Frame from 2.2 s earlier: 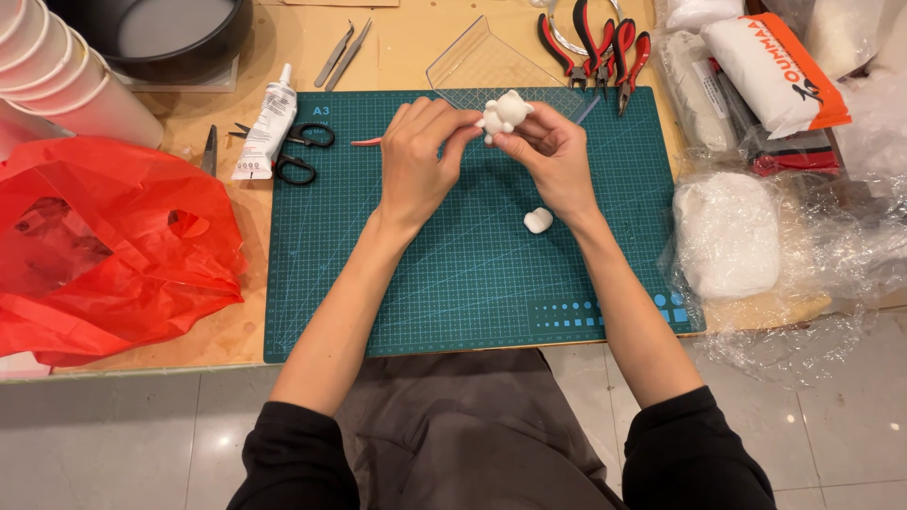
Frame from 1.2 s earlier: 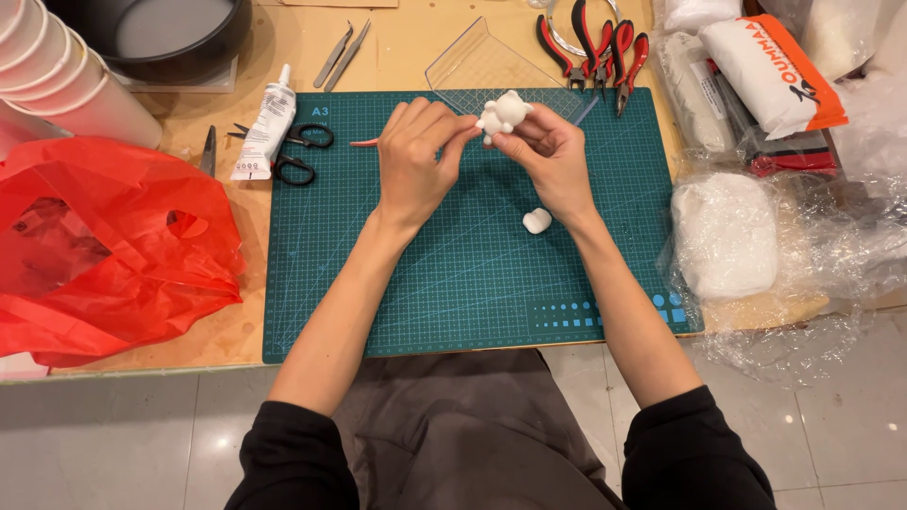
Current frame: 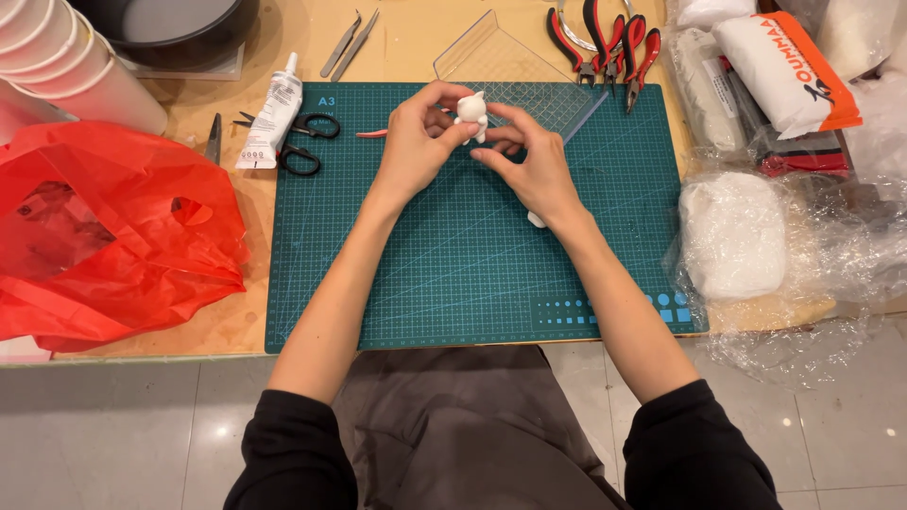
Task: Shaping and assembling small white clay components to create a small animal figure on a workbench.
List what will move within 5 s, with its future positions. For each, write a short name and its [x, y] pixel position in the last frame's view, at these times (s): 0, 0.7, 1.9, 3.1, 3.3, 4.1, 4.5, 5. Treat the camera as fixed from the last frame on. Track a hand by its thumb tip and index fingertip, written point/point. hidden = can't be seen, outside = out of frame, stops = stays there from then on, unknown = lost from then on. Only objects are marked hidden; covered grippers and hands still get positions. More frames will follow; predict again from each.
white clay animal figure: [472, 115] [473, 112] [472, 106] [471, 114] [464, 110] [458, 136] [466, 139] [466, 139]
tiny white clay limb piece: hidden hidden [496, 127] [502, 142] [499, 136] [516, 121] [554, 127] [606, 135]
left hand: [475, 126]/[470, 96] [477, 123]/[473, 94] [470, 114]/[469, 84] [472, 120]/[469, 91] [466, 117]/[464, 94] [455, 131]/[439, 104] [506, 133]/[508, 121] [543, 177]/[538, 178]
right hand: [475, 157]/[485, 107] [483, 141]/[490, 132] [496, 133]/[486, 132] [487, 146]/[482, 144] [500, 139]/[493, 155] [526, 114]/[504, 116] [521, 119]/[505, 130] [618, 126]/[599, 130]

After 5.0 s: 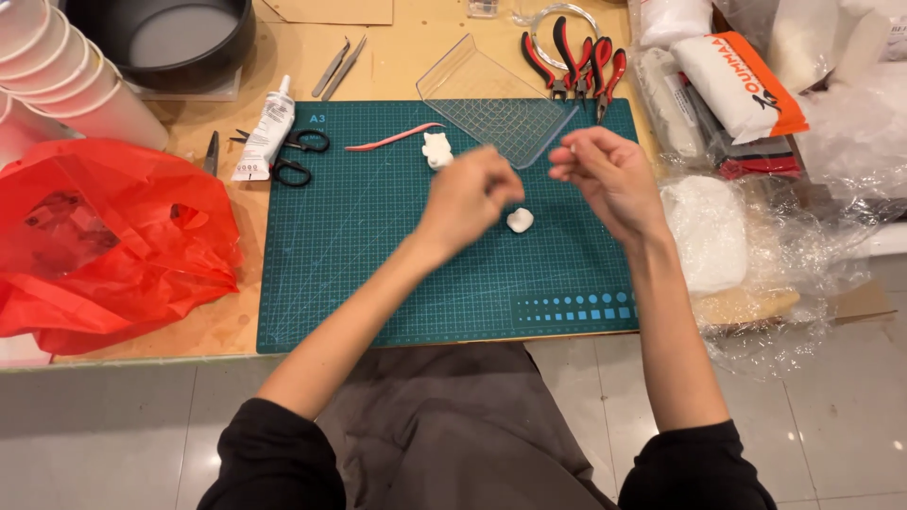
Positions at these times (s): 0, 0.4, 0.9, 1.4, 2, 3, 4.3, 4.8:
white clay animal figure: [437, 150] [437, 150] [437, 150] [454, 149] [452, 122] [462, 121] [443, 127] [442, 124]
tiny white clay limb piece: [572, 147] [559, 157] [492, 112] hidden hidden [516, 147] [496, 144] [495, 152]
left hand: [517, 186]/[513, 186] [513, 213]/[517, 202] [461, 87]/[471, 82] [451, 139]/[428, 137] [454, 136]/[449, 108] [467, 131]/[460, 97] [458, 146]/[445, 112] [452, 135]/[443, 111]
right hand: [582, 138]/[566, 143] [568, 158]/[553, 142] [503, 110]/[487, 115] [485, 162]/[480, 164] [495, 144]/[488, 155] [490, 144]/[488, 153] [500, 138]/[483, 135] [499, 146]/[489, 153]

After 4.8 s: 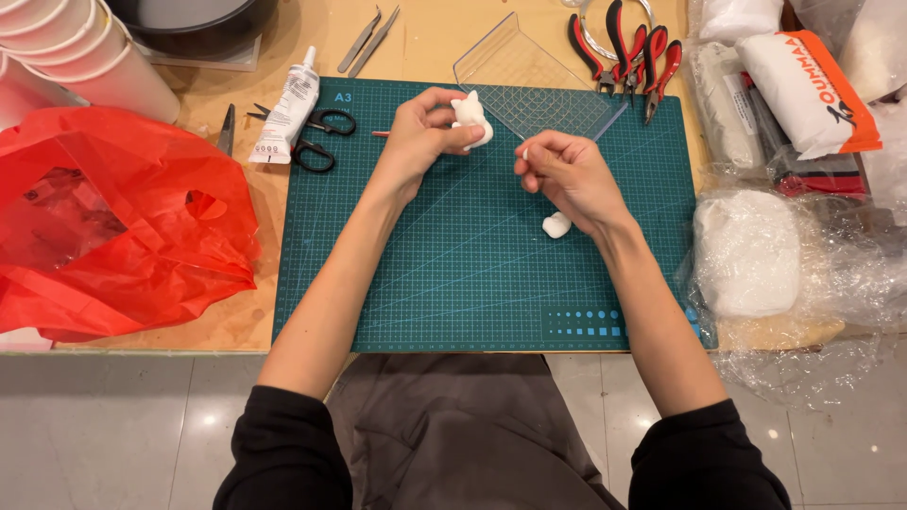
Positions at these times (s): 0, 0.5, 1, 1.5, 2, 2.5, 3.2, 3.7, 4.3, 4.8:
white clay animal figure: [472, 120] [487, 114] [483, 109] [486, 112] [488, 115] [487, 112] [490, 115] stops
tiny white clay limb piece: [526, 153] [530, 151] [515, 145] [512, 138] [508, 140] [510, 134] [510, 137] hidden hidden hidden
left hand: [480, 131]/[472, 102] [494, 128]/[488, 91] [490, 121]/[477, 81] [499, 127]/[480, 89] [501, 133]/[483, 96] [503, 124]/[482, 89] [505, 129]/[484, 94] [505, 128]/[490, 92] stops
right hand: [531, 147]/[519, 153] [538, 143]/[524, 150] [527, 145]/[511, 138] [521, 142]/[512, 135] [518, 145]/[510, 139] [509, 143]/[517, 125] [512, 145]/[515, 131] [515, 144]/[500, 139] [514, 142]/[499, 139] [525, 140]/[504, 149]

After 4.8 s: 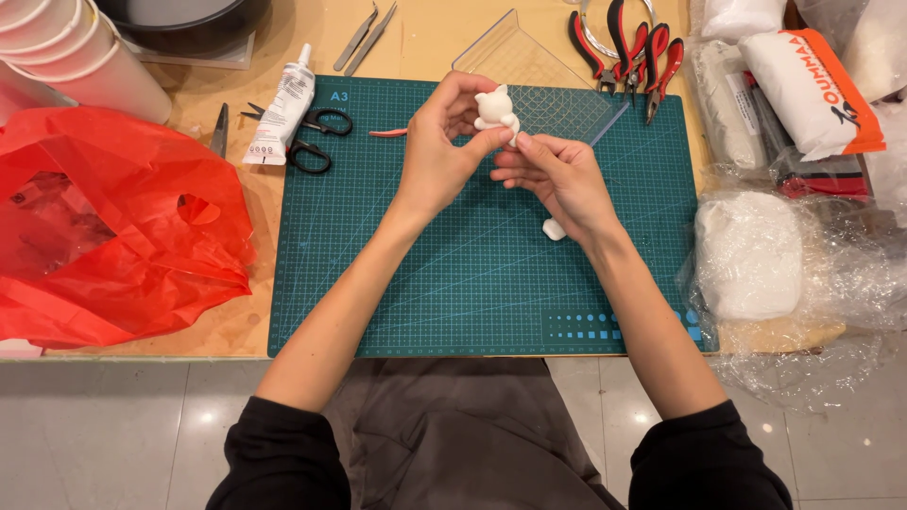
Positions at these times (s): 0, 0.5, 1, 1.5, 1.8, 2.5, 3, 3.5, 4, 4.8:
white clay animal figure: [496, 113] [496, 113] [505, 122] [565, 99] [562, 110] [561, 112] [560, 113] [564, 110] [564, 108] [556, 110]
left hand: [510, 130]/[495, 91] [510, 131]/[496, 90] [512, 139]/[509, 92] [517, 135]/[512, 120] [537, 137]/[531, 117] [527, 134]/[524, 124] [523, 133]/[524, 122] [528, 137]/[526, 115] [522, 136]/[517, 116] [516, 133]/[521, 130]
right hand: [527, 137]/[506, 147] [531, 137]/[506, 144] [516, 152]/[501, 121] [563, 120]/[543, 102] [552, 129]/[539, 105] [543, 130]/[540, 103] stops

